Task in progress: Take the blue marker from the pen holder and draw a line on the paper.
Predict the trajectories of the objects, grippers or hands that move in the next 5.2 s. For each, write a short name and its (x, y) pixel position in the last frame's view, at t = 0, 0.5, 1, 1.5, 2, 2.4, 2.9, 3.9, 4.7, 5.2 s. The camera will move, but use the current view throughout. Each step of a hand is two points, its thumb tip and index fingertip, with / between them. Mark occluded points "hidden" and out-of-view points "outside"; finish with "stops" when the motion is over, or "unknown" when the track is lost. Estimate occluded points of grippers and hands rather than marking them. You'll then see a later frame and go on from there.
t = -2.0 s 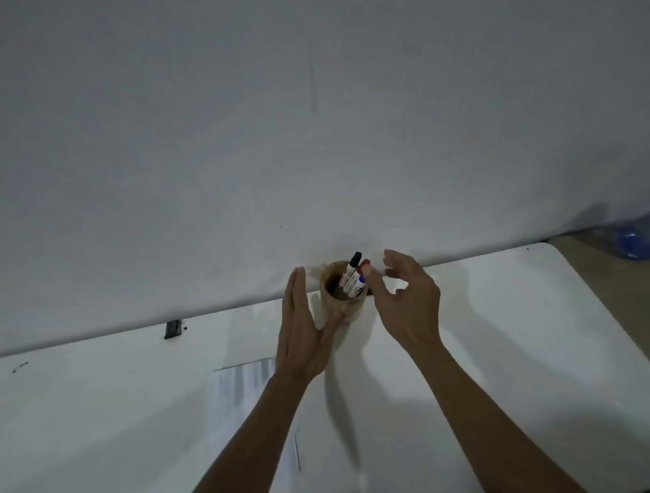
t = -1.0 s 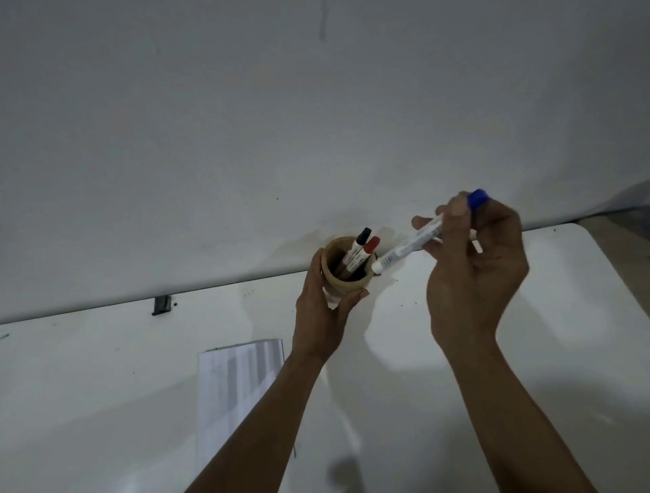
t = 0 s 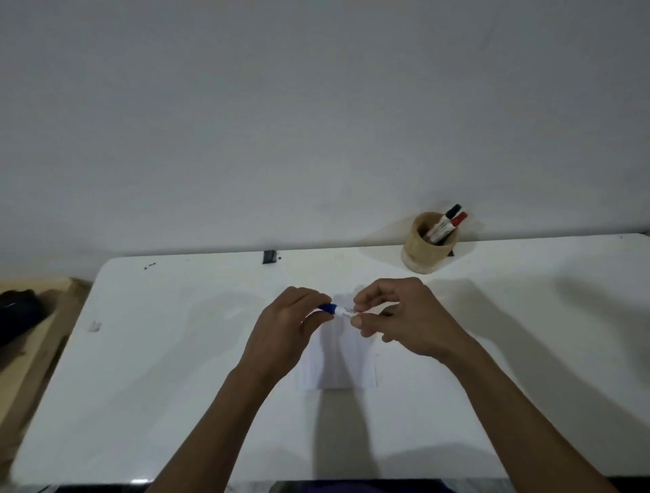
blue marker: (350, 313) (323, 331) (353, 308) (352, 314) (350, 302) (339, 295) (341, 295) (343, 292) (362, 294) (333, 278)
blue marker cap: (327, 308) (280, 346) (265, 295) (273, 286) (270, 286) (270, 286) (270, 286) (270, 286) (274, 288) (277, 291)
left hand: (327, 316)/(328, 305) (287, 352)/(287, 342) (265, 295)/(261, 298) (271, 288)/(268, 288) (299, 336)/(295, 311) (306, 342)/(300, 312) (307, 342)/(300, 312) (307, 343)/(300, 312) (267, 285)/(272, 283) (276, 300)/(278, 293)
right hand: (354, 319)/(359, 308) (313, 324)/(308, 329) (342, 302)/(337, 306) (339, 308)/(337, 314) (323, 301)/(327, 296) (312, 297)/(319, 297) (313, 295)/(321, 297) (314, 294)/(322, 295) (334, 292)/(343, 289) (309, 275)/(310, 282)

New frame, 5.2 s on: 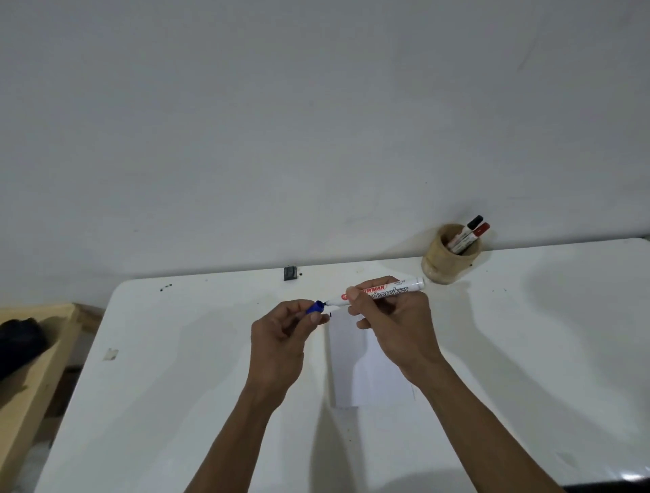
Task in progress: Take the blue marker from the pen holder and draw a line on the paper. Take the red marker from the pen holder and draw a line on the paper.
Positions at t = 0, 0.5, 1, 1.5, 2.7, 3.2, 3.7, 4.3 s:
blue marker: (376, 292) (351, 309) (352, 319) (397, 316) (467, 230) (464, 238) stops
blue marker cap: (316, 307) (301, 329) (300, 335) (348, 313) (490, 209) (480, 226) stops
red marker: (467, 241) (467, 241) (467, 241) (467, 241) (467, 241) (467, 241) (475, 244) (540, 255)
red marker cap: (481, 229) (481, 229) (481, 229) (481, 229) (481, 229) (481, 229) (497, 233) (546, 207)
left hand: (316, 317)/(317, 310) (304, 337)/(308, 328) (300, 341)/(304, 340) (348, 316)/(356, 317) (479, 266)/(454, 233) (477, 268)/(455, 231) (470, 269)/(454, 235) (464, 274)/(435, 235)
right hand: (353, 290)/(353, 296) (321, 313)/(325, 320) (322, 323)/(322, 328) (387, 323)/(395, 303) (482, 211)/(489, 203) (488, 225)/(497, 218) (487, 235)/(494, 237) (545, 214)/(544, 220)

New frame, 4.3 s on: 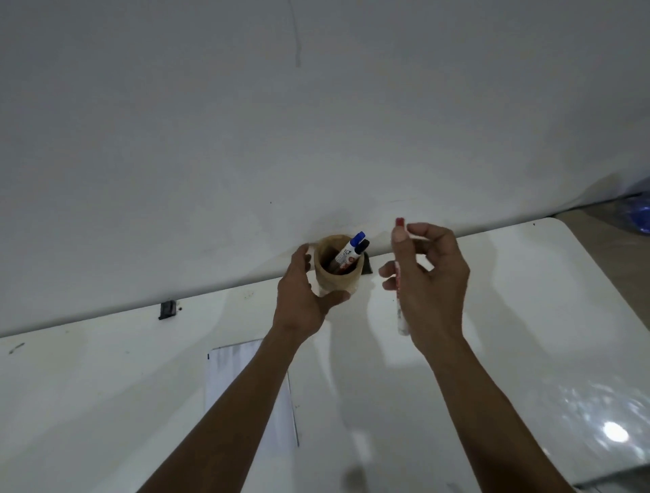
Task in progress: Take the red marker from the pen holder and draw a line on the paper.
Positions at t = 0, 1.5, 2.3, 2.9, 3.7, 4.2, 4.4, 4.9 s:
red marker: (401, 280) (198, 422) (255, 342) (254, 357) (254, 348) (248, 348) stops
red marker cap: (400, 223) (130, 458) (177, 345) stops
left hand: (346, 295)/(315, 250) (131, 463)/(136, 465) (171, 345)/(172, 344) (200, 401)/(198, 373) (211, 407)/(207, 376) stops
right hand: (400, 231)/(405, 236) (179, 422)/(172, 429) (236, 343)/(235, 349) (221, 361)/(227, 354) (226, 351)/(237, 355) (219, 352)/(235, 354) (217, 355)/(235, 355) (215, 357)/(233, 358)

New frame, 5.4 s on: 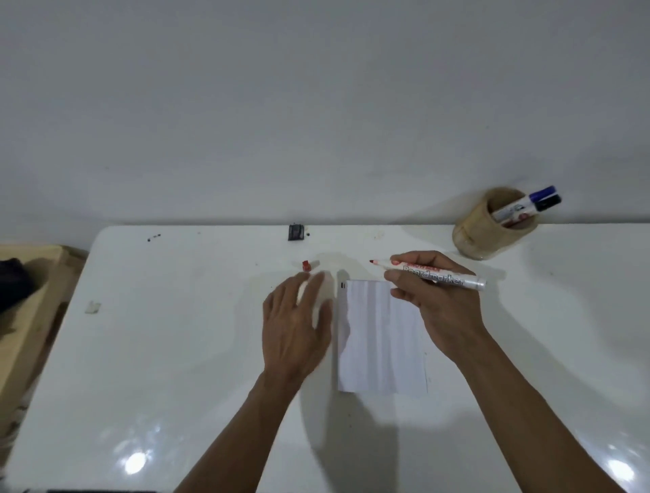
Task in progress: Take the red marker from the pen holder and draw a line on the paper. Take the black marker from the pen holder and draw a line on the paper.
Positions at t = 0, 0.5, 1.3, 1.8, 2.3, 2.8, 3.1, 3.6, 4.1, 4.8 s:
red marker: (431, 273) (436, 281) (404, 339) (407, 350) (429, 348) (590, 247) (613, 167) (526, 198) (518, 210) (518, 210)
red marker cap: (306, 265) (308, 287) (316, 350) (327, 367) (376, 326) (625, 206) outside (555, 182) (544, 197) (544, 197)
black marker: (521, 215) (521, 215) (521, 215) (521, 215) (521, 215) hidden hidden hidden hidden (601, 201)
black marker cap: (548, 202) (548, 202) (548, 202) (548, 202) (548, 202) hidden hidden hidden hidden outside
left hand: (326, 304)/(319, 275) (306, 275)/(309, 271) (317, 360)/(323, 350) (322, 369)/(334, 364) (378, 335)/(387, 329) (518, 274)/(502, 221) (517, 244)/(473, 192) (530, 244)/(498, 199) (524, 240)/(512, 195) (517, 239)/(503, 199)
right hand: (391, 276)/(401, 267) (404, 280)/(407, 266) (351, 340)/(357, 351) (355, 355)/(357, 362) (458, 381)/(477, 376) (577, 252)/outside (625, 158)/outside (545, 186)/(558, 173) (545, 203)/(572, 192) (646, 179)/outside

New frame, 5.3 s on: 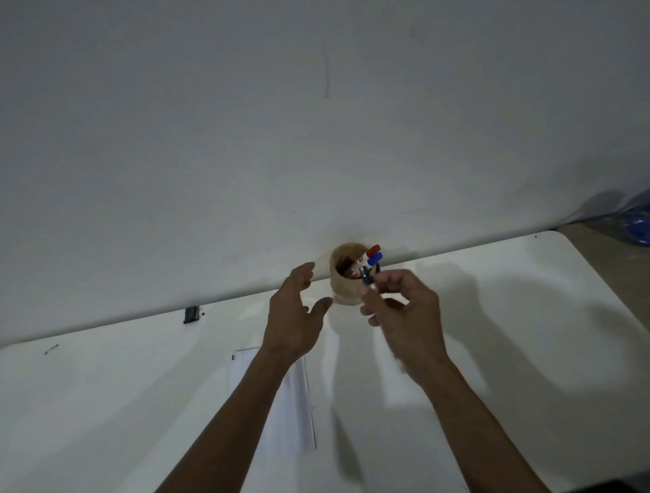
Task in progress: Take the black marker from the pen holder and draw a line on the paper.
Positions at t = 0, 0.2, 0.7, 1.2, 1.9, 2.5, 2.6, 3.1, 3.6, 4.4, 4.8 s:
black marker: (374, 291) (325, 330) (230, 395) (252, 393) (296, 332) (293, 334) (295, 335) (280, 350) (286, 346) stops
black marker cap: (367, 274) (308, 317) (176, 418) (168, 436) (188, 349) (201, 347) stops
left hand: (329, 299)/(310, 263) (295, 326)/(300, 293) (174, 425)/(183, 411) (168, 442)/(173, 433) (188, 352)/(189, 351) (202, 355)/(187, 335) (192, 357)/(174, 340) (230, 402)/(230, 378) stops
right hand: (361, 287)/(372, 284) (313, 341)/(317, 331) (225, 428)/(237, 406) (193, 422)/(189, 425) (262, 338)/(260, 342) (261, 341)/(261, 341) (255, 347)/(262, 342) (240, 362)/(248, 361) (247, 354)/(258, 357) (246, 356)/(259, 359) (246, 353)/(256, 353)

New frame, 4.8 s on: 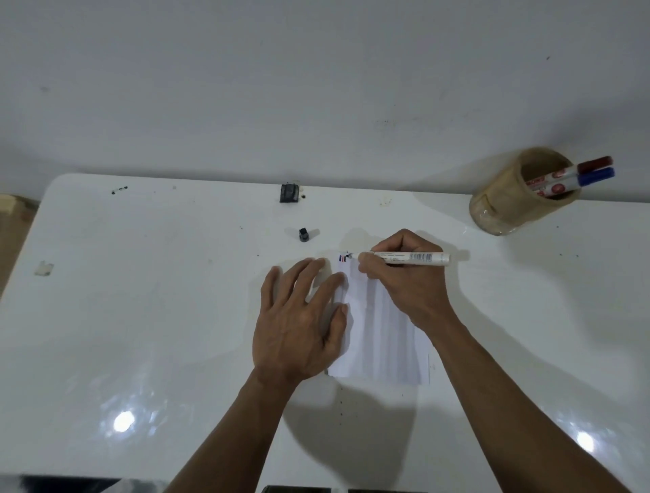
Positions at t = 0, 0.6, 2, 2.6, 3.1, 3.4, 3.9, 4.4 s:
black marker: (401, 258) (442, 236) (393, 334) (463, 362) (586, 299) outside (635, 137) (564, 173)
black marker cap: (304, 235) (306, 235) (279, 353) (350, 348) (593, 222) outside outside hidden
left hand: (339, 307)/(334, 277) (309, 235)/(307, 210) (280, 367)/(289, 347) (351, 362)/(361, 360) (616, 244)/(611, 260) (604, 202)/(567, 151) (582, 219)/(560, 159) (570, 212)/(547, 156)
right hand: (363, 257)/(377, 260) (408, 234)/(411, 218) (333, 338)/(334, 351) (484, 366)/(523, 348) (551, 304)/(580, 262) outside (647, 129)/outside (590, 155)/(596, 147)

